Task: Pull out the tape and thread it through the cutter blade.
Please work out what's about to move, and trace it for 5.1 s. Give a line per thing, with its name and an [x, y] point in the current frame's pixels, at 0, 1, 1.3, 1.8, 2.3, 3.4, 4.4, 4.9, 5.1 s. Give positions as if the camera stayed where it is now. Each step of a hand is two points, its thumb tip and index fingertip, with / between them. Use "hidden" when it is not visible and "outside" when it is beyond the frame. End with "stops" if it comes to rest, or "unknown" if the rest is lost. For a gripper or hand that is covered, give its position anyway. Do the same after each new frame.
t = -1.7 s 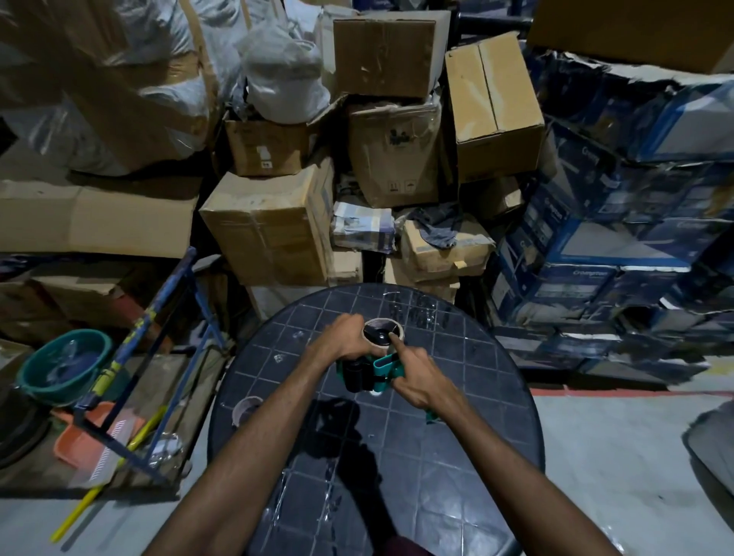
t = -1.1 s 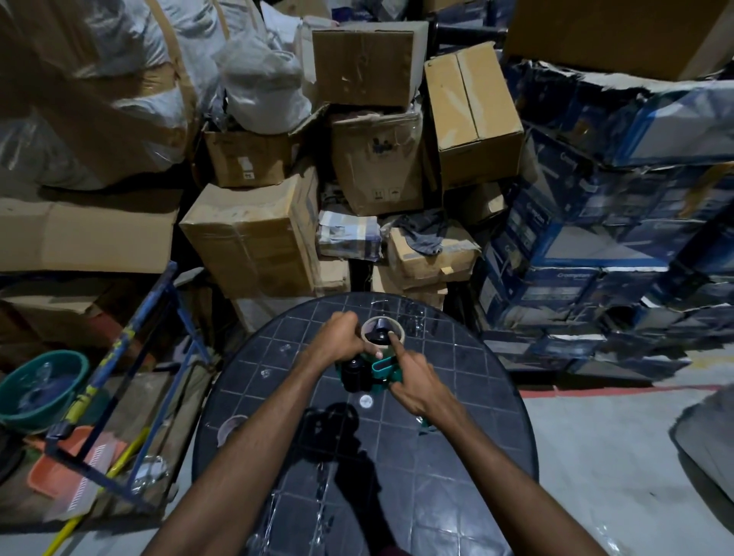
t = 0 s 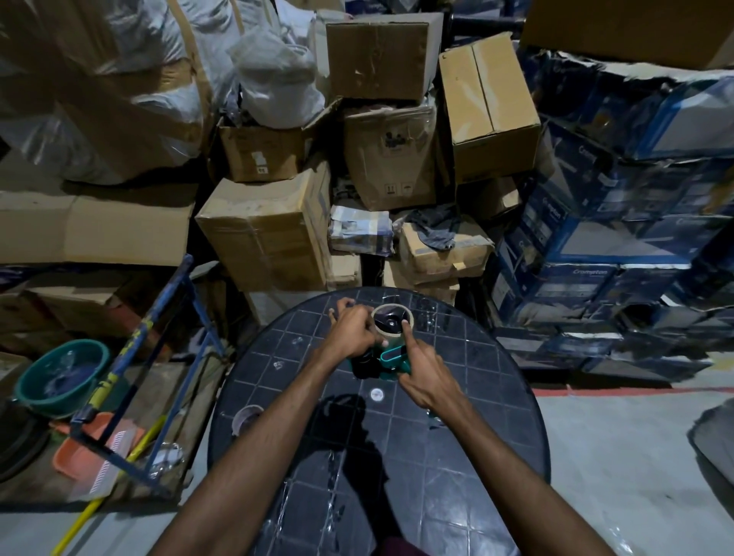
left hand: [389, 347]/[373, 342] [378, 345]/[375, 345] [389, 349]/[373, 348] [389, 354]/[377, 350] [375, 353]/[378, 351] [369, 360]/[368, 364] [360, 348]/[355, 348] [363, 332]/[359, 334] [368, 328]/[364, 330]
right hand: [402, 373]/[408, 317] [397, 374]/[407, 321] [385, 380]/[403, 337] [383, 382]/[407, 329] [378, 379]/[401, 341] [389, 372]/[406, 343] [392, 364]/[402, 361] [387, 361]/[397, 348] [387, 364]/[394, 356]

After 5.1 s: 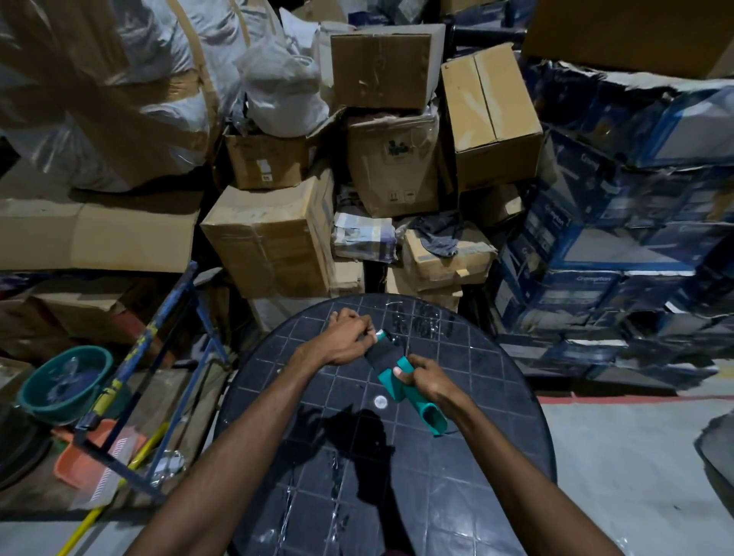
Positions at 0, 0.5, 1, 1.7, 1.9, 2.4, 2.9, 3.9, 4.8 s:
teal tape dispenser with tape roll: [397, 370] [388, 372] [385, 359] [376, 352] [372, 347] [343, 344] [361, 346] [381, 400] outside
left hand: [373, 335]/[369, 337] [378, 324]/[373, 330] [364, 343]/[364, 351] [384, 363]/[399, 370] [379, 368]/[386, 372] [363, 376]/[361, 373] [372, 386]/[370, 383] [371, 442]/[366, 440] outside
right hand: [392, 371]/[399, 363] [390, 368]/[396, 377] [391, 364]/[392, 364] [384, 354]/[389, 352] [392, 353]/[391, 349] [416, 357]/[404, 371] [407, 369]/[395, 382] [406, 422]/[394, 443] outside

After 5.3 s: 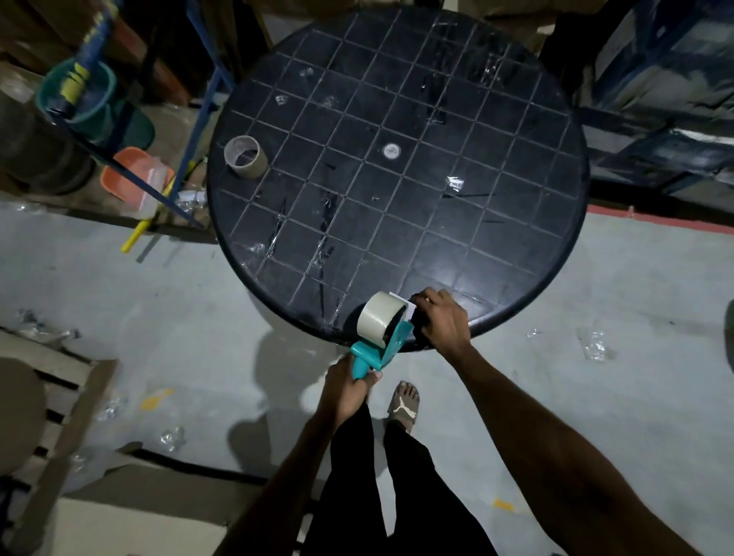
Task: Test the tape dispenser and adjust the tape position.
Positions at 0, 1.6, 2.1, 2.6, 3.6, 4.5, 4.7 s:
teal tape dispenser with tape roll: [383, 336] [364, 386] [342, 359] [329, 282] [356, 186] [363, 154] [350, 136]
left hand: [380, 373]/[365, 370] [365, 441]/[349, 437] [345, 390]/[333, 387] [332, 334]/[315, 316] [375, 250]/[352, 231] [366, 215]/[344, 194] [354, 193]/[336, 181]
right hand: [420, 329]/[416, 307] [443, 350]/[415, 312] [436, 363]/[411, 316] [393, 302]/[378, 240] [398, 196]/[433, 110] [409, 178]/[433, 106] [387, 161]/[410, 95]

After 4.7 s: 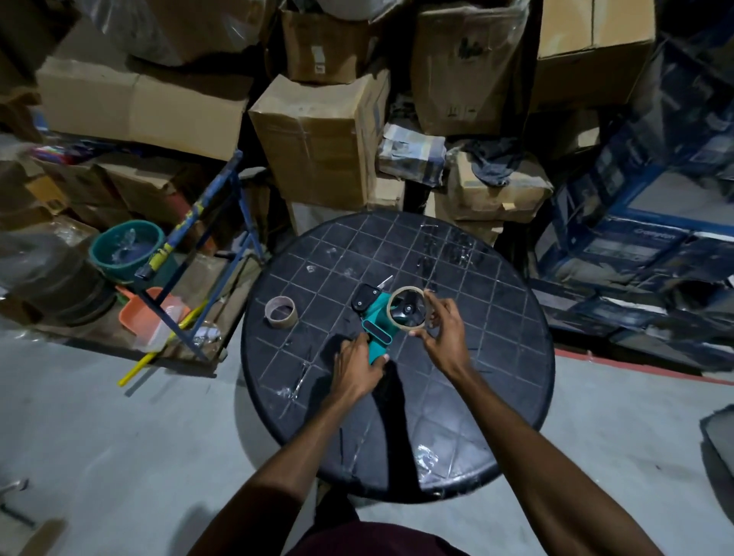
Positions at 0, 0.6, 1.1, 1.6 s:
teal tape dispenser with tape roll: [384, 315] [372, 312] [392, 308] [399, 288]
left hand: [387, 356]/[371, 345] [374, 343]/[363, 340] [394, 330]/[383, 330] [403, 312]/[392, 311]
right hand: [411, 334]/[427, 292] [394, 329]/[413, 295] [415, 320]/[420, 303] [423, 300]/[425, 281]

